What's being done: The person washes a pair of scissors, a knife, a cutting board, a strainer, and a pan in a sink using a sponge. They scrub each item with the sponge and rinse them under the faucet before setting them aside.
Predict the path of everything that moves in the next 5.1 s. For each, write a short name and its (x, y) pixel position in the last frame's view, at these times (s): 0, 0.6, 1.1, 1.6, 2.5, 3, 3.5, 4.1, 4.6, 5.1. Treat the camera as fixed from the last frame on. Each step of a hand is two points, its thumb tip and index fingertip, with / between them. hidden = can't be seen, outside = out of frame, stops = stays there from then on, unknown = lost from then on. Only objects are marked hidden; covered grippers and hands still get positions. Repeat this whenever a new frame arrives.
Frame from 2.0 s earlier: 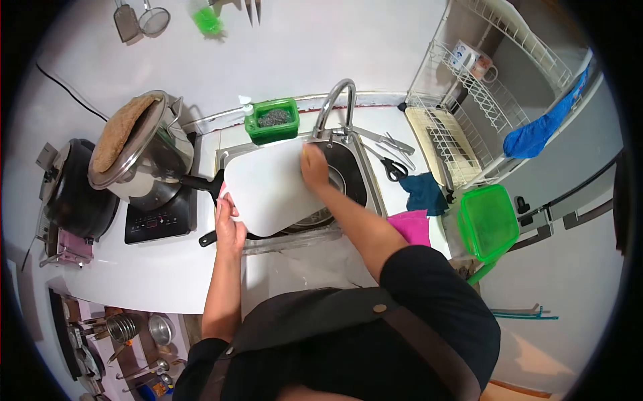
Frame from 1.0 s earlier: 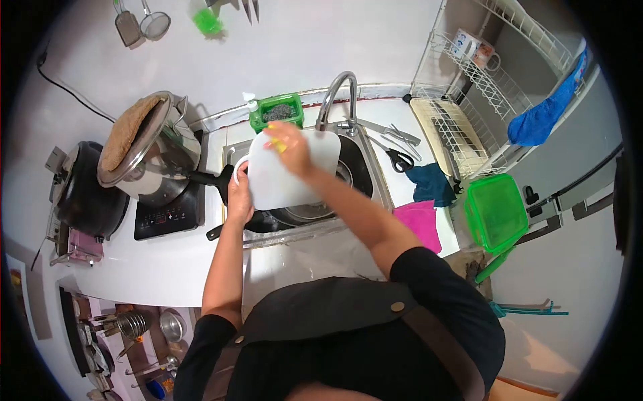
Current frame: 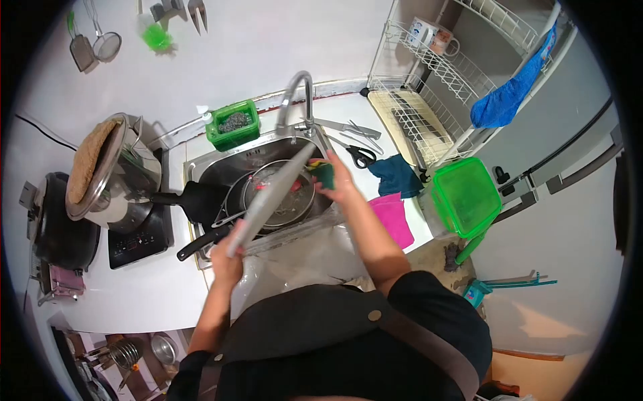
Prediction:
white cutting board: (273, 197) (330, 197) (332, 200) (334, 195) (355, 161) stops
worn yellow-green sponge: (323, 175) (347, 156) (346, 211) (346, 211) (367, 158) (243, 114) (241, 120) (233, 122) stops
bright yellow sponge: (318, 164) (347, 151) (340, 195) (340, 195) (367, 150) (230, 105) (231, 106) (218, 108) stops
bunch of knife, scissors and tongs: (357, 142) (357, 142) (355, 135) (358, 130) (380, 137) (356, 143) stops
left hand: (237, 240)/(241, 226) (328, 248)/(347, 236) (336, 258)/(351, 249) (339, 250)/(351, 241) (359, 160)/(363, 138) (236, 120)/(230, 97) (230, 117)/(231, 105) (202, 131)/(191, 121) (212, 106)/(210, 97) (212, 96)/(217, 104)
right hand: (325, 149)/(314, 160) (343, 165)/(342, 159) (355, 145)/(360, 115) (364, 136)/(369, 128) (381, 151)/(387, 147) (351, 146)/(369, 140) (266, 129)/(268, 128) (253, 111)/(258, 107) (251, 116)/(257, 118) (251, 113)/(256, 116)

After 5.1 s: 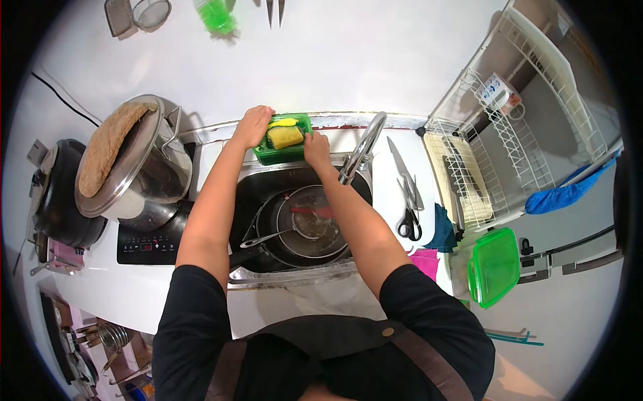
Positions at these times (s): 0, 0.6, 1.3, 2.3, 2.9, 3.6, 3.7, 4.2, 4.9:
worn yellow-green sponge: (285, 137) (276, 137) (283, 124) (317, 201) (330, 226) (323, 192) (325, 194) (348, 200) (330, 197)
left hand: (270, 105)/(272, 112) (260, 103)/(262, 97) (288, 134)/(280, 125) (311, 196)/(315, 187) (319, 220)/(315, 204) (290, 178)/(292, 183) (292, 185)/(290, 187) (306, 210)/(302, 208) (316, 219)/(319, 224)
right hand: (306, 130)/(310, 134) (275, 127)/(280, 108) (290, 119)/(289, 115) (347, 169)/(340, 172) (328, 197)/(320, 198) (325, 181)/(318, 169) (322, 178)/(319, 174) (343, 210)/(338, 184) (311, 187)/(316, 187)

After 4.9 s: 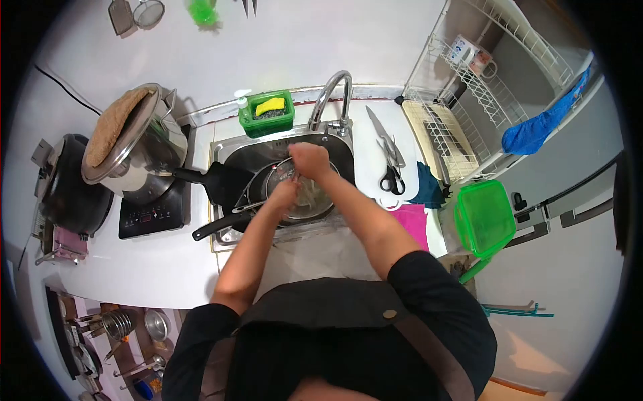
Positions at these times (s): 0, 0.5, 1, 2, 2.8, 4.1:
worn yellow-green sponge: (308, 153) (297, 153) (294, 172) (326, 165) (375, 152) hidden
red soup spoon: (296, 177) (289, 172) (284, 177) (327, 140) (373, 142) (374, 150)
long-handled mesh skimmer: (297, 189) (297, 189) (297, 189) (297, 189) (296, 189) (305, 172)
left hand: (299, 177)/(302, 182) (290, 179)/(294, 183) (281, 179)/(277, 186) (313, 174)/(317, 190) (277, 196)/(275, 191) (302, 184)/(305, 184)
right hand: (293, 149)/(297, 149) (297, 138)/(301, 140) (292, 167)/(290, 157) (320, 160)/(324, 153) (378, 155)/(384, 150) (293, 149)/(291, 144)

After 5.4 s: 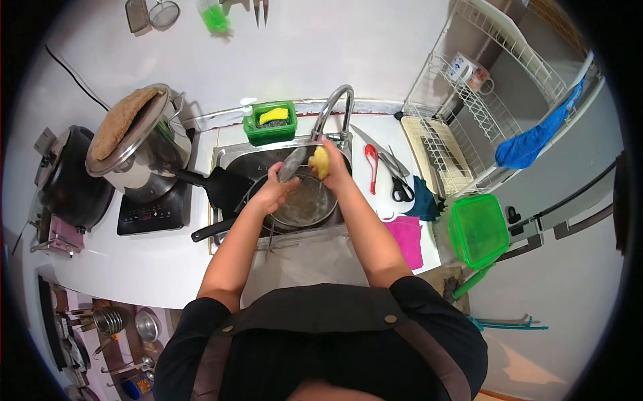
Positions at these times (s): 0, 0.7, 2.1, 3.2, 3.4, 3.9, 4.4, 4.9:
worn yellow-green sponge: (320, 161) (288, 150) (419, 172) (325, 147) (290, 100) (260, 120) stops
long-handled mesh skimmer: (292, 164) (284, 168) (395, 134) (386, 145) stops
round mesh strainer basket: (301, 198) (301, 198) (301, 198) (294, 182) (265, 183) (249, 185) (259, 183) (274, 190)
left hand: (290, 167)/(286, 164) (260, 164)/(291, 182) (310, 199)/(310, 195) (281, 196)/(287, 187) (239, 183)/(245, 177) (223, 188)/(233, 190) (236, 183)/(242, 184) (250, 180)/(250, 180)
right hand: (319, 140)/(314, 147) (287, 162)/(287, 155) (421, 179)/(423, 167) (314, 147)/(319, 140) (284, 102)/(293, 99) (261, 120)/(264, 120) stops

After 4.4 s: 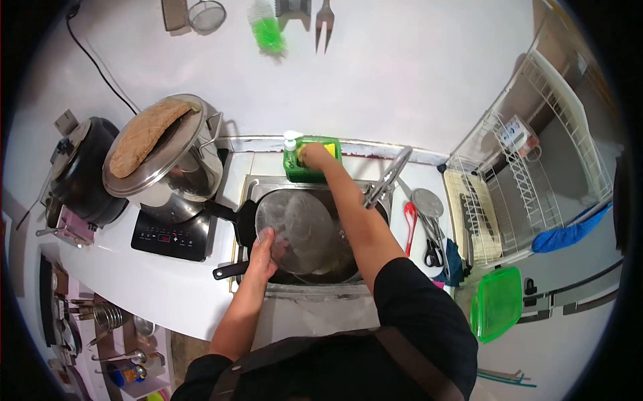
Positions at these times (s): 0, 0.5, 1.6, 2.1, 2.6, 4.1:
worn yellow-green sponge: (301, 153) (305, 153) (323, 229) (349, 314) (332, 231) (325, 249)
round mesh strainer basket: (294, 231) (308, 239) (323, 238) (313, 244) (315, 241) (314, 218)
left hand: (270, 227)/(275, 226) (285, 224)/(283, 222) (312, 248)/(310, 213) (310, 230)/(299, 208) (292, 230)/(294, 212) (269, 220)/(279, 211)
right hand: (303, 154)/(304, 154) (308, 156)/(304, 152) (316, 205)/(311, 195) (328, 228)/(329, 226) (328, 245)/(326, 229) (300, 254)/(302, 238)

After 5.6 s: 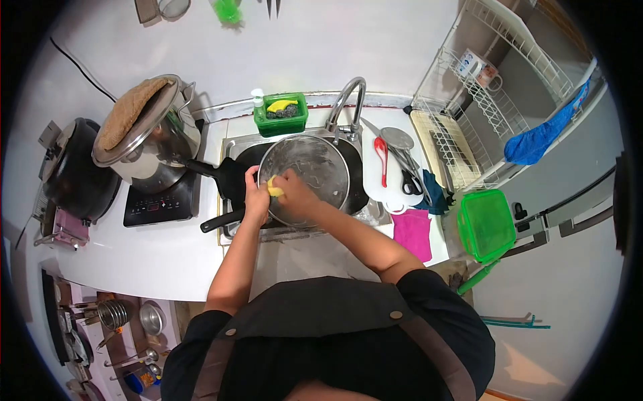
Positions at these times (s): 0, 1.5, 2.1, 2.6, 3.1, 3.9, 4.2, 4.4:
worn yellow-green sponge: (274, 186) (385, 151) (334, 158) (335, 169) (283, 166) (294, 185) (296, 151) (298, 171)
round mesh strainer basket: (304, 179) (312, 168) (307, 161) (300, 157) (318, 153) (297, 166) (318, 157) (293, 156)
left hand: (265, 177)/(262, 166) (293, 187)/(309, 179) (268, 172)/(280, 145) (260, 172)/(264, 143) (273, 172)/(277, 145) (260, 176)/(270, 153) (271, 171)/(273, 144) (255, 169)/(258, 141)
right hand: (279, 199)/(272, 181) (386, 157)/(394, 146) (312, 163)/(303, 147) (310, 168)/(303, 156) (284, 164)/(285, 155) (299, 183)/(296, 180) (292, 152)/(293, 144) (292, 170)/(289, 163)

